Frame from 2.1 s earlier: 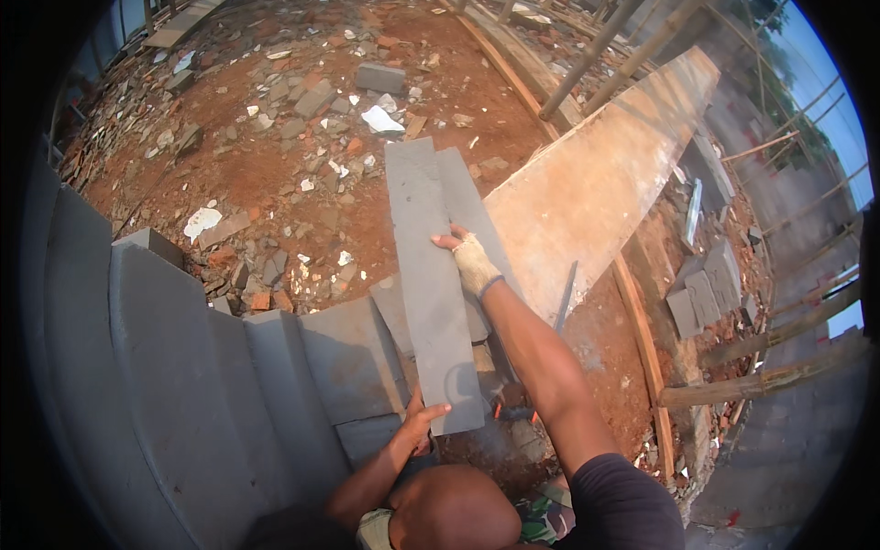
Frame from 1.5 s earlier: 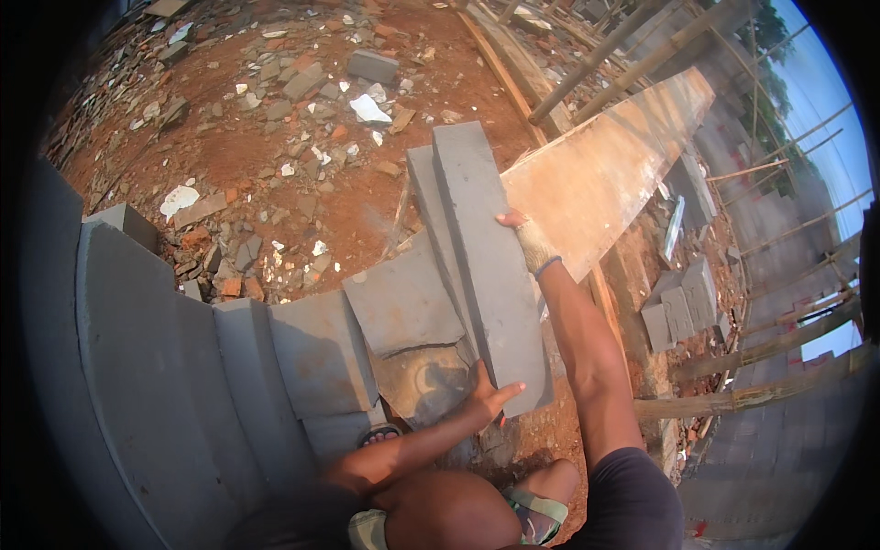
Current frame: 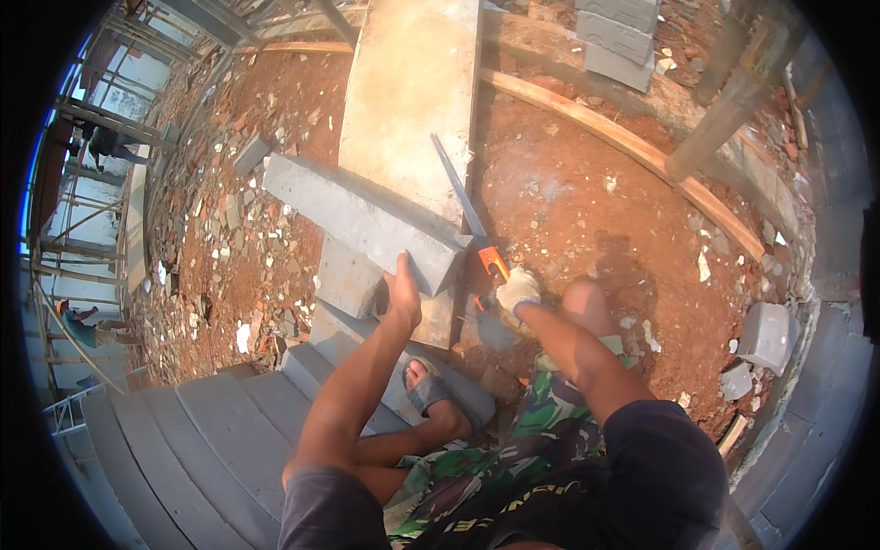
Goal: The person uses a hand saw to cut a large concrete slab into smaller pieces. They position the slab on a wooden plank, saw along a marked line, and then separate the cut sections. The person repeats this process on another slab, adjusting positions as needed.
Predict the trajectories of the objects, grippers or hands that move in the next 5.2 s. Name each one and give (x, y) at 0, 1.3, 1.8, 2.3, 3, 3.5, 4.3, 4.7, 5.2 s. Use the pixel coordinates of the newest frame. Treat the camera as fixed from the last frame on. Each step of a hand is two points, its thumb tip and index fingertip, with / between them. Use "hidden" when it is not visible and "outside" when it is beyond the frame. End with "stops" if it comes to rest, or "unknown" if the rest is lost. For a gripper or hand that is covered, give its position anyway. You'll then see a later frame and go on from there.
hand saw with orange handle: (477, 231) (479, 263) (484, 259) (472, 255) (497, 273) (479, 260) (489, 264) stops
right hand: (504, 287)/(516, 276) (521, 307)/(521, 282) (536, 310)/(534, 288) (521, 309)/(524, 298) (546, 322)/(546, 310) (531, 305)/(532, 296) (539, 311)/(538, 298) (532, 312)/(535, 298) (539, 316)/(541, 305)

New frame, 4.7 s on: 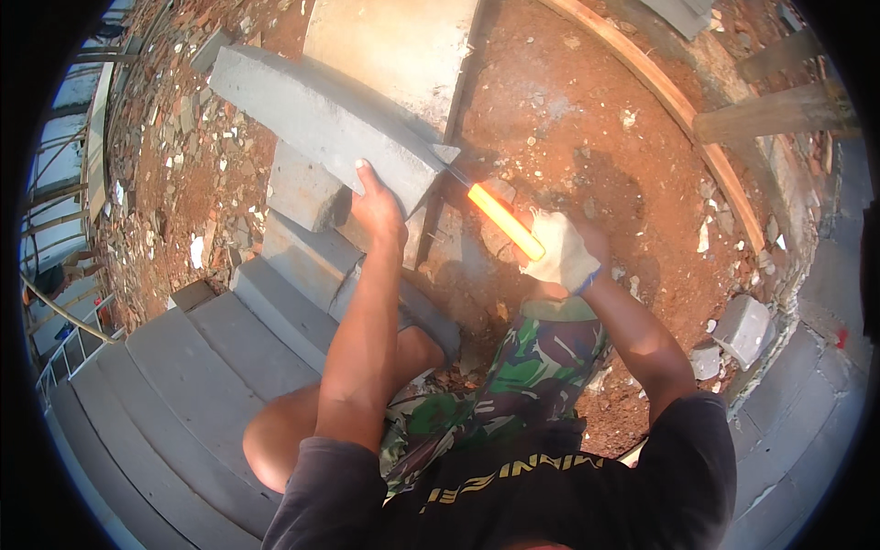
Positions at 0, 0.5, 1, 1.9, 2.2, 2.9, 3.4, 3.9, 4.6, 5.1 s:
hand saw with orange handle: (470, 188) (472, 188) (446, 173) (449, 181) (447, 179) (453, 175) (448, 175) (452, 179) (459, 185) (462, 181)
right hand: (515, 247)/(520, 231) (524, 255)/(527, 242) (487, 230)/(494, 215) (487, 236)/(492, 222) (490, 234)/(495, 219) (486, 227)/(492, 211) (487, 227)/(489, 215) (489, 223)/(493, 211) (502, 241)/(505, 228) (502, 232)/(506, 222)

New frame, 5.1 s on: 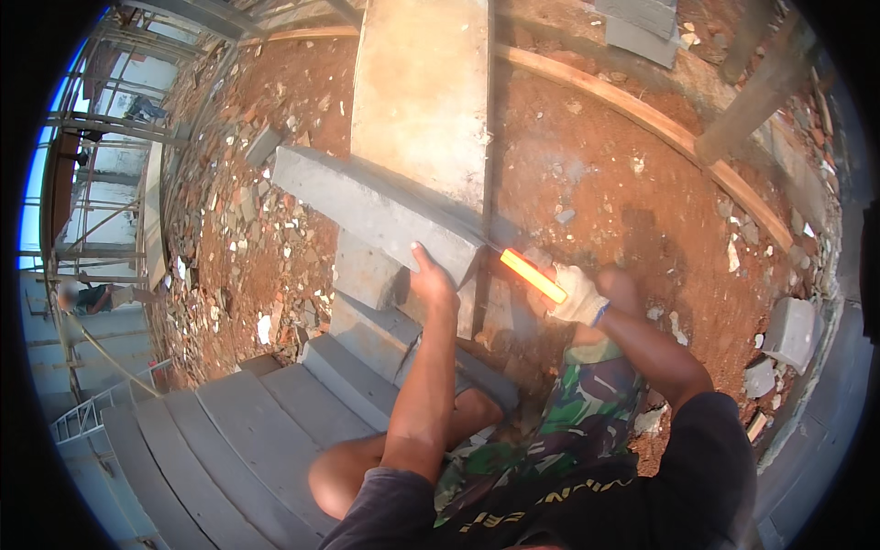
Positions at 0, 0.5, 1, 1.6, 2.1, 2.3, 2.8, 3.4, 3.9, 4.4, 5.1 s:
long grey concrete slab: (377, 212) (381, 208) (375, 212) (375, 206) (372, 208) (376, 203) (377, 198) (372, 199) (367, 197) (357, 206) (357, 206)
hand saw with orange handle: (502, 253) (512, 250) (500, 239) (458, 203) (423, 189) (434, 194) (480, 150) (493, 188) (496, 198) (470, 201) (411, 243)
left hand: (413, 245)/(418, 250) (415, 243)/(421, 249) (415, 246)/(423, 254) (421, 245)/(425, 252) (422, 245)/(423, 251) (424, 241)/(424, 250) (429, 236)/(429, 241) (433, 231)/(401, 229) (443, 222)/(415, 214) (268, 149)/(306, 122) (259, 187)/(256, 166)
right hand: (542, 293)/(545, 284) (544, 281)/(543, 268) (541, 270)/(540, 259) (499, 238)/(500, 227) (467, 224)/(464, 208) (478, 222)/(476, 205) (568, 226)/(561, 219) (576, 303)/(583, 287) (576, 304)/(584, 290) (591, 346)/(589, 331) (600, 326)/(593, 316)

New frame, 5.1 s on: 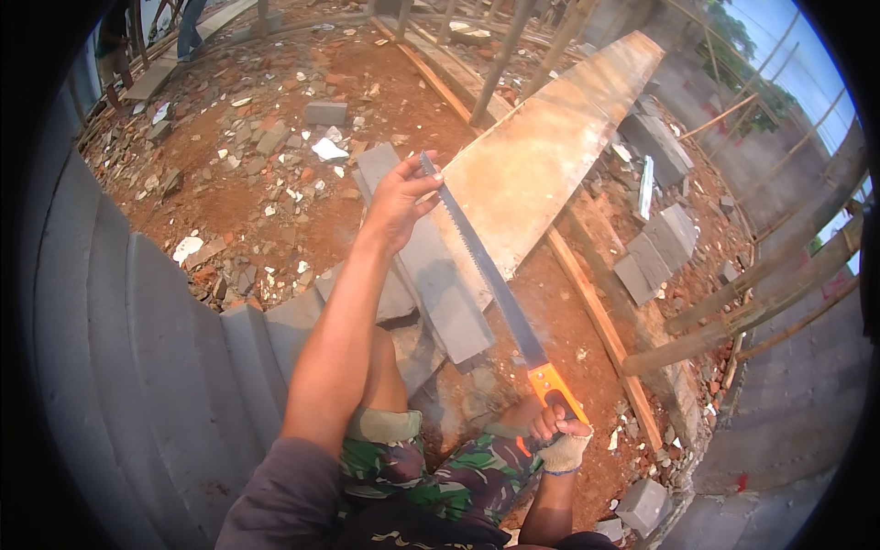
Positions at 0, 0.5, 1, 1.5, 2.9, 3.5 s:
hand saw with orange handle: (510, 311) (509, 305) (511, 310) (509, 317) hidden (484, 314)
left hand: (441, 176)/(434, 155) (467, 195)/(461, 170) (500, 215)/(507, 197) (512, 231)/(529, 219) (340, 423)/(347, 420) (344, 391)/(307, 387)
right hand: (566, 425)/(561, 418) (551, 401)/(549, 396) (547, 391)/(544, 387) (539, 386)/(535, 380) (456, 376)/(472, 365) (466, 359)/(471, 355)

